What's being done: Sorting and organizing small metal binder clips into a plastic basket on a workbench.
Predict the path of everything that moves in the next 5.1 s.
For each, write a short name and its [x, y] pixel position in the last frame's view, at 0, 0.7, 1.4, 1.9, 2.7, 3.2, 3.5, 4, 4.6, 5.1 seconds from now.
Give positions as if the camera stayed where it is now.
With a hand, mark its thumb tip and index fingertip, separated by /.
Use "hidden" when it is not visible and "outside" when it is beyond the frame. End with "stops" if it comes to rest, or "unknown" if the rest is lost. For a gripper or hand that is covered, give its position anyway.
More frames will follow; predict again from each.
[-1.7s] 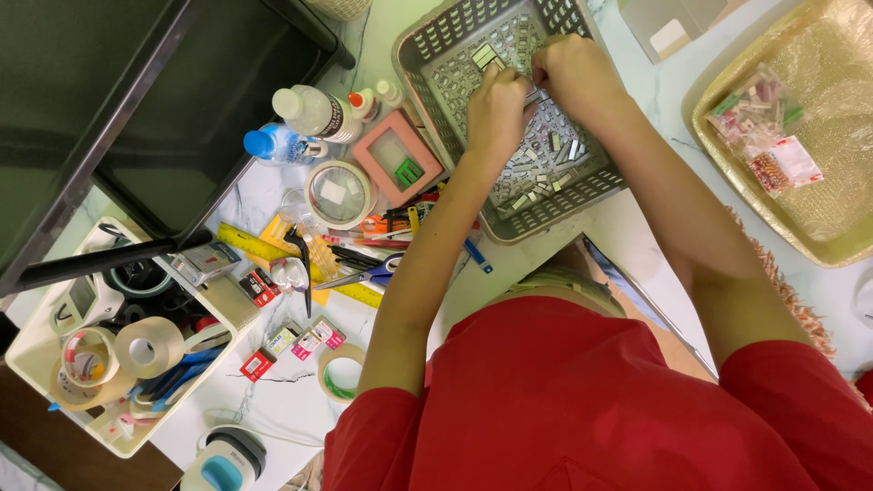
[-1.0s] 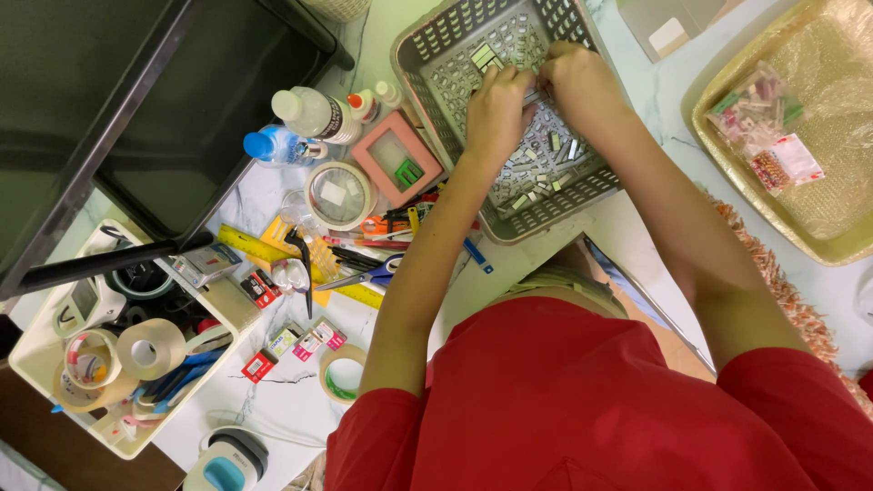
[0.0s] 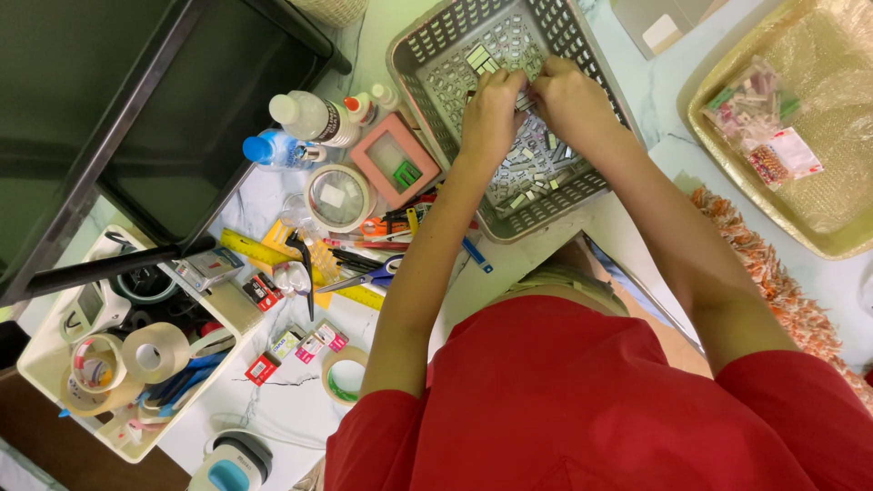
small stack of silver staple strips: hidden hidden [547, 130] [522, 126] [531, 158] [530, 153] [520, 144] [517, 130] [515, 128] [529, 134]
left hand: [519, 119]/[521, 86] [526, 121]/[525, 84] [545, 130]/[544, 125] [522, 115]/[524, 104] [526, 169]/[537, 146] [522, 161]/[526, 140] [517, 157]/[517, 133] [518, 144]/[515, 118] [511, 141]/[510, 116] [526, 151]/[524, 129]
right hand: [538, 100]/[540, 97] [546, 148]/[553, 133] [546, 142]/[556, 123] [525, 202]/[515, 192] [544, 165]/[541, 151] [548, 159]/[541, 150] [544, 151]/[543, 141] [532, 140]/[538, 123] [531, 147]/[529, 130] [539, 136]/[538, 126]

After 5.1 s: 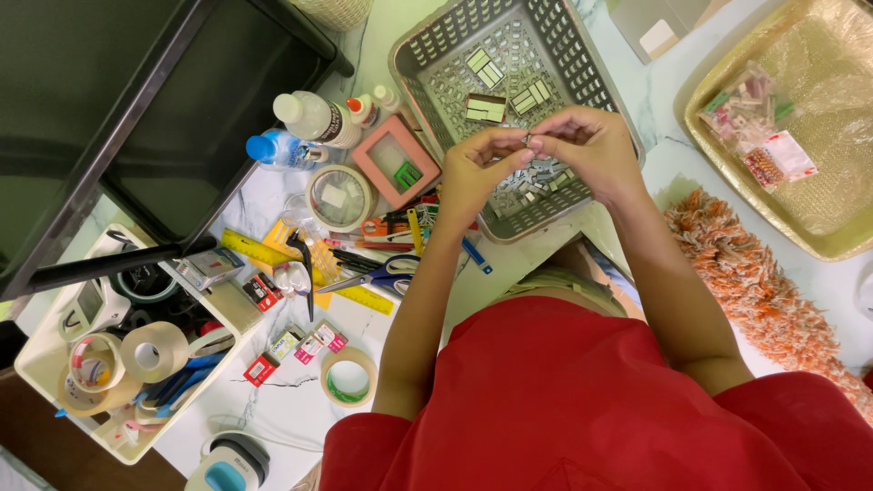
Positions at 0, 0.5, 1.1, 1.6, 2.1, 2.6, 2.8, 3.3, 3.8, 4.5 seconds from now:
small stack of silver staple strips: [528, 139] [532, 125] [525, 86] [523, 95] [520, 98] [524, 101] stops
left hand: [525, 156]/[523, 134] [527, 137]/[528, 117] [526, 99]/[516, 74] [522, 116]/[517, 78] [517, 117]/[516, 77] [520, 116]/[518, 80] [520, 116]/[518, 80] [520, 143]/[523, 133] [516, 164]/[528, 156] [567, 160]/[567, 141]
right hand: [539, 142]/[538, 131] [543, 130]/[538, 114] [541, 105]/[533, 98] [541, 100]/[535, 93] [533, 97]/[530, 87] [540, 91]/[538, 91] [541, 93]/[538, 91] [551, 165]/[548, 156] [554, 160]/[556, 149] [608, 157]/[605, 140]

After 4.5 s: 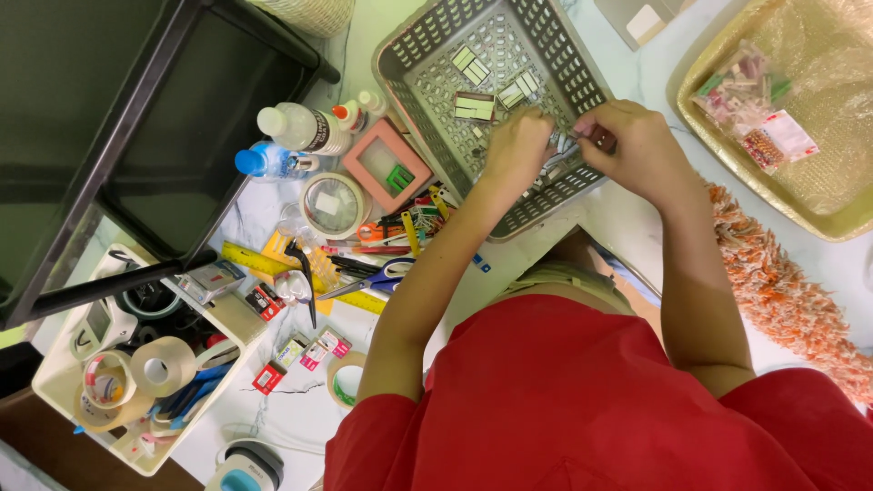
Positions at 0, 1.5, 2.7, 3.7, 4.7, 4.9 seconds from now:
stack of silver staple strips: [573, 135] [530, 121] [542, 126] [583, 119] [555, 129] [554, 131]
left hand: [549, 151]/[547, 133] [519, 123]/[521, 107] [537, 141]/[540, 120] [567, 141]/[568, 125] [542, 129]/[550, 108] [541, 130]/[548, 114]
right hand: [586, 145]/[581, 129] [541, 138]/[535, 111] [552, 127]/[551, 117] [587, 138]/[591, 105] [559, 145]/[563, 116] [556, 145]/[558, 116]

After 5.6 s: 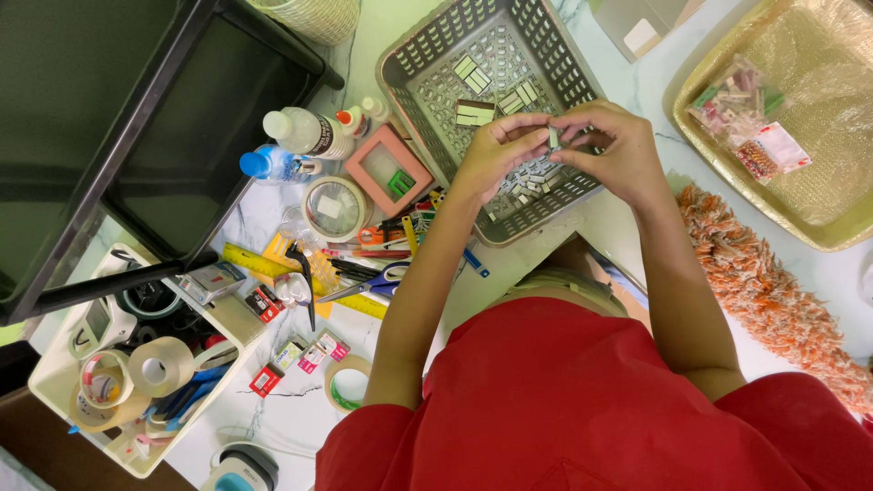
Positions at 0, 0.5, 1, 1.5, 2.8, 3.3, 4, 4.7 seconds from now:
stack of silver staple strips: [554, 138] [552, 133] [548, 124] [549, 117] [533, 110] [516, 100] [504, 101] [506, 104]
left hand: [541, 133]/[549, 121] [540, 135]/[548, 119] [532, 126]/[540, 108] [533, 123]/[536, 115] [527, 123]/[526, 109] [513, 99]/[499, 84] [497, 110]/[498, 93] [502, 113]/[504, 107]
right hand: [555, 158]/[555, 123] [556, 151]/[554, 119] [551, 141]/[555, 118] [557, 122]/[563, 115] [532, 128]/[540, 102] [524, 109]/[518, 92] [521, 105]/[521, 100] [515, 108]/[515, 104]

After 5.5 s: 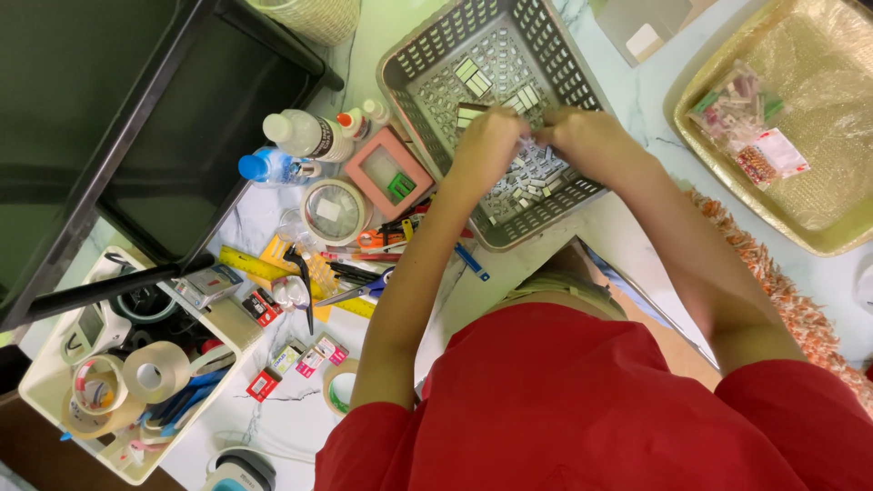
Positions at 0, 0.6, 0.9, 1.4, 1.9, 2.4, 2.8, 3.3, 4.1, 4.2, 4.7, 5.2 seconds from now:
short silver staple strips: hidden hidden hidden [555, 154] [551, 142] [547, 140] [542, 134] [523, 134] [509, 133] stops
left hand: [517, 144]/[523, 139] [534, 179]/[542, 168] [554, 169]/[553, 163] [549, 164]/[545, 153] [546, 154]/[554, 133] [540, 153]/[549, 137] [534, 148]/[536, 129] [524, 143]/[522, 127] [508, 143]/[506, 127] [513, 146]/[508, 129] [511, 144]/[511, 126] [510, 145]/[515, 132]
right hand: [563, 141]/[543, 145] [594, 139]/[585, 140] [589, 151]/[589, 156] [570, 161]/[566, 148] [563, 150]/[563, 137] [562, 144]/[558, 135] [560, 145]/[562, 129] [564, 183]/[562, 176] [532, 159]/[539, 150] [536, 148]/[539, 139] [531, 143]/[526, 128] [528, 149]/[523, 134]

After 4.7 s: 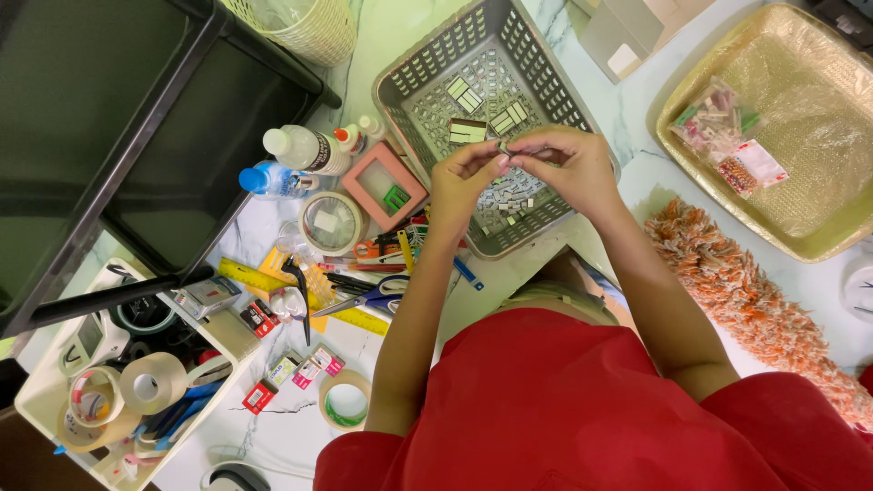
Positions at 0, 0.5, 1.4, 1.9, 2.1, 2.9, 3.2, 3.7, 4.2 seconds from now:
short silver staple strips: [505, 149] [504, 147] [504, 122] [507, 112] [513, 117] [507, 120] [505, 120] [505, 120] [499, 125]
left hand: [500, 160]/[500, 143] [499, 161]/[504, 148] [504, 133]/[489, 116] [505, 118]/[496, 106] [501, 113]/[499, 104] [499, 138]/[504, 113] [498, 138]/[505, 112] [496, 139]/[505, 113] [471, 160]/[476, 161]
right hand: [519, 160]/[514, 146] [517, 166]/[511, 151] [523, 141]/[510, 122] [519, 121]/[515, 114] [526, 119]/[527, 109] [518, 124]/[526, 117] [520, 123]/[522, 120] [520, 126]/[525, 121] [506, 192]/[503, 180]

